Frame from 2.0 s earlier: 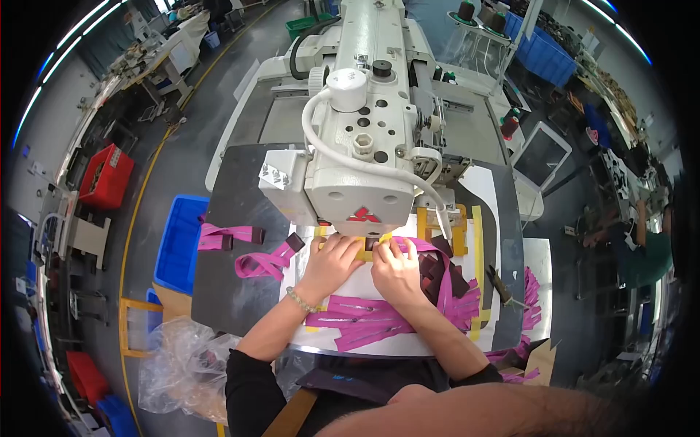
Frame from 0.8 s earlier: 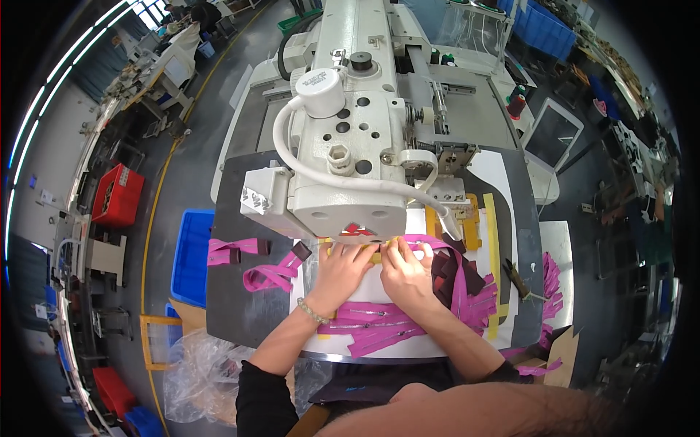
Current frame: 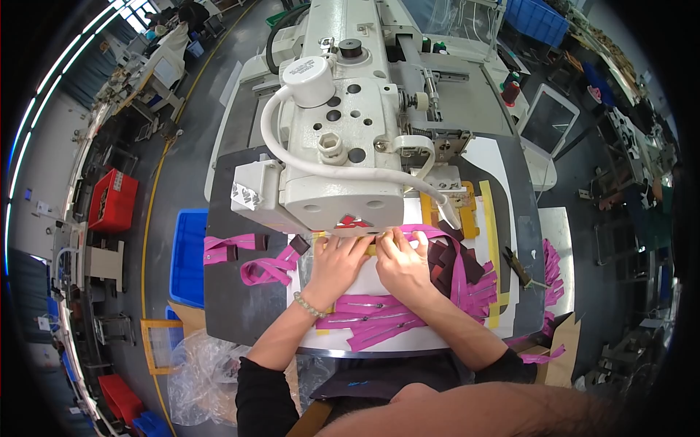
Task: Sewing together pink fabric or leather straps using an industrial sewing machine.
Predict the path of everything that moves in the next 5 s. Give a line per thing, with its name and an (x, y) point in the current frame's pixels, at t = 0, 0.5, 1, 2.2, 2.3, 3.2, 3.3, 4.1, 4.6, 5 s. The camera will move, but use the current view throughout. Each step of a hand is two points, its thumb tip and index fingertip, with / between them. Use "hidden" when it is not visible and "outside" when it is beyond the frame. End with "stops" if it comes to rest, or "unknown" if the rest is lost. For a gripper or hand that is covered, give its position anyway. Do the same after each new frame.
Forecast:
pink zipper strip with brown end tab: (442, 235) (440, 233) (446, 231) (443, 236) (446, 236) (401, 234) (398, 234) (383, 250) (408, 254) (392, 269)
looped pink zipper with brown tabs: (271, 268) (271, 268) (264, 263) (267, 260) (267, 260) (267, 260) (267, 260) (280, 261) (292, 267) (268, 284)
left hand: (365, 258)/(369, 237) (363, 257)/(367, 235) (356, 248)/(348, 233) (366, 254)/(353, 218) (368, 255)/(354, 219) (351, 234)/(348, 233) (354, 235)/(351, 234) (363, 245)/(358, 241) (377, 257)/(379, 243) (376, 255)/(380, 232)
right hand: (384, 253)/(384, 237) (384, 254)/(383, 241) (389, 253)/(386, 241) (394, 252)/(394, 245) (394, 253)/(396, 242) (414, 244)/(402, 225) (411, 238)/(397, 220) (392, 256)/(392, 252) (423, 258)/(419, 249) (400, 290)/(388, 282)

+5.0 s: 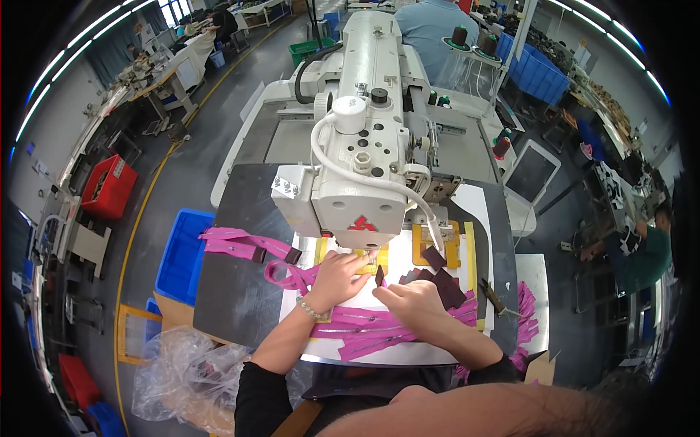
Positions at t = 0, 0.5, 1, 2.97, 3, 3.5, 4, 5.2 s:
pink zipper strip with brown end tab: (383, 284) (359, 301) (363, 309) (359, 313) (359, 313) (327, 322) (316, 333) (316, 326)
small brown leather tab: hidden hidden hidden hidden hidden hidden (404, 287) (386, 286)
left hand: (368, 275)/(374, 255) (349, 272)/(359, 275) (348, 265)/(358, 272) (353, 267)/(357, 264) (353, 267)/(357, 264) (340, 256)/(343, 250) (348, 260)/(345, 255) (374, 289)/(381, 283)
right hand: (388, 304)/(379, 295) (368, 328)/(352, 319) (371, 324)/(351, 313) (378, 332)/(379, 328) (382, 339)/(378, 333) (379, 383)/(344, 357) (402, 305)/(400, 284) (392, 282)/(386, 275)

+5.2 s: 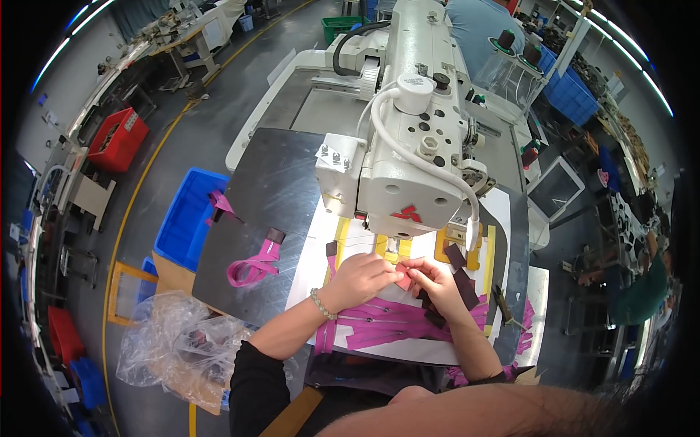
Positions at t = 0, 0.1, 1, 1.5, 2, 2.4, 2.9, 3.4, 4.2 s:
small brown leather tab: (404, 277) (403, 284) (405, 279) (401, 272) (396, 272) (396, 269) (399, 270) (394, 271) (391, 271)
left hand: (391, 279)/(401, 275) (392, 289)/(404, 284) (403, 295)/(402, 289) (399, 279)/(391, 277) (399, 276)/(392, 271) (398, 277)/(389, 275) (400, 275)/(393, 275) (395, 274)/(388, 277) (393, 274)/(388, 276)
right hand: (409, 274)/(403, 266) (412, 275)/(405, 267) (410, 280)/(410, 276) (399, 285)/(402, 272) stops

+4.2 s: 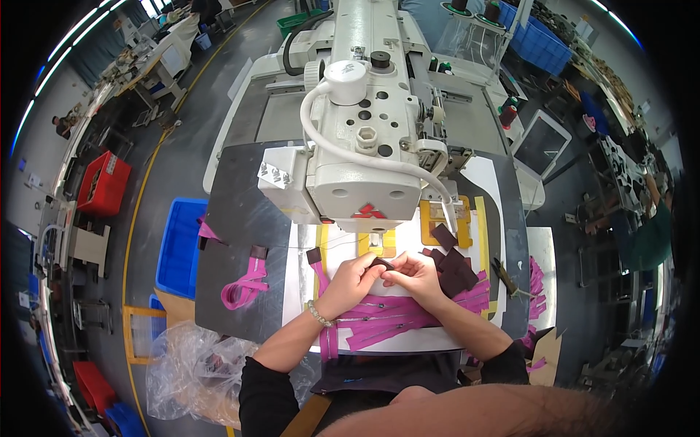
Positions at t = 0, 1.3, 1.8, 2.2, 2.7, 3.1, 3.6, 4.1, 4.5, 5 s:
left hand: (383, 267)/(378, 270) (380, 268)/(368, 274) (382, 275)/(380, 277) (382, 279)/(382, 279) (378, 270)/(380, 270) (376, 272)/(379, 274) (376, 271)/(374, 277) (375, 272)/(364, 275) (379, 269)/(372, 274) (380, 266)/(376, 279)
right hand: (387, 275)/(386, 268) (386, 272)/(384, 271) (386, 282)/(392, 282) stops

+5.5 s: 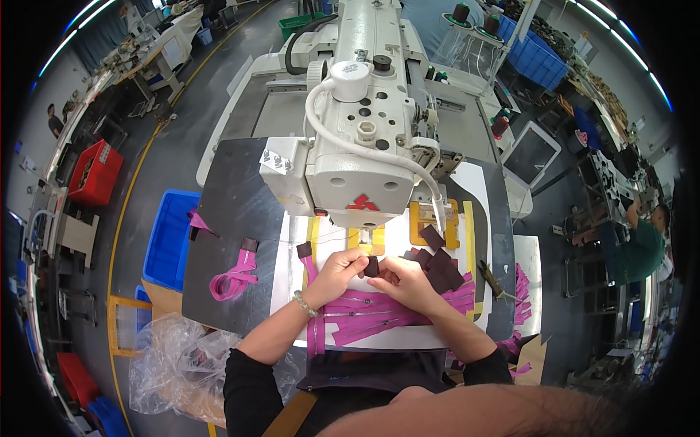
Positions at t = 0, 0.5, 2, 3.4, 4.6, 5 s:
small brown leather tab: (372, 267) (372, 262) (374, 263) (369, 235) stops
left hand: (368, 259)/(365, 272) (372, 263)/(371, 267) (370, 259)/(372, 272) (364, 267)/(366, 251) (354, 261)/(359, 249) (352, 257)/(357, 250)
right hand: (371, 279)/(383, 276) (375, 276)/(382, 280) (378, 269)/(381, 280) (368, 229)/(376, 239) (386, 255)/(376, 242) (383, 254)/(374, 243)

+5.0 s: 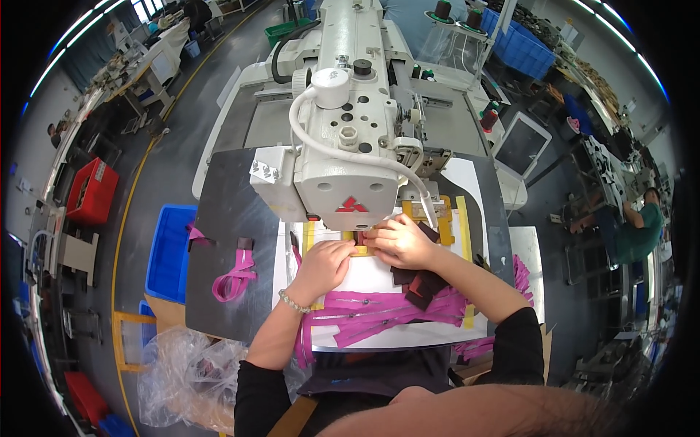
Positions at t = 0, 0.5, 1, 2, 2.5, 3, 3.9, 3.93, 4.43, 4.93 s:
plain pink zipper strip: (375, 297) (378, 299) (370, 300) (389, 262) (417, 244) (419, 237) (414, 227) (415, 227) (425, 225) (423, 232)
yellow hinged jig plate: (359, 245) (359, 245) (359, 245) (359, 245) (359, 245) (359, 245) (359, 245) (359, 245) (372, 240) (367, 243)
left hand: (348, 260)/(351, 252) (359, 305)/(360, 293) (358, 294)/(357, 292) (351, 260)/(346, 255) (356, 262)/(364, 247) (349, 254)/(355, 244) (345, 252)/(349, 243) (344, 251)/(348, 243) (362, 264)/(366, 248) (369, 288)/(376, 265)
right hand: (378, 254)/(368, 244) (381, 275)/(378, 267) (385, 310)/(384, 303) (428, 263)/(411, 252) (421, 241)/(414, 225) (405, 245)/(388, 240) (397, 234)/(381, 223) (395, 233)/(380, 220) (384, 238)/(376, 228) (403, 246)/(387, 236)

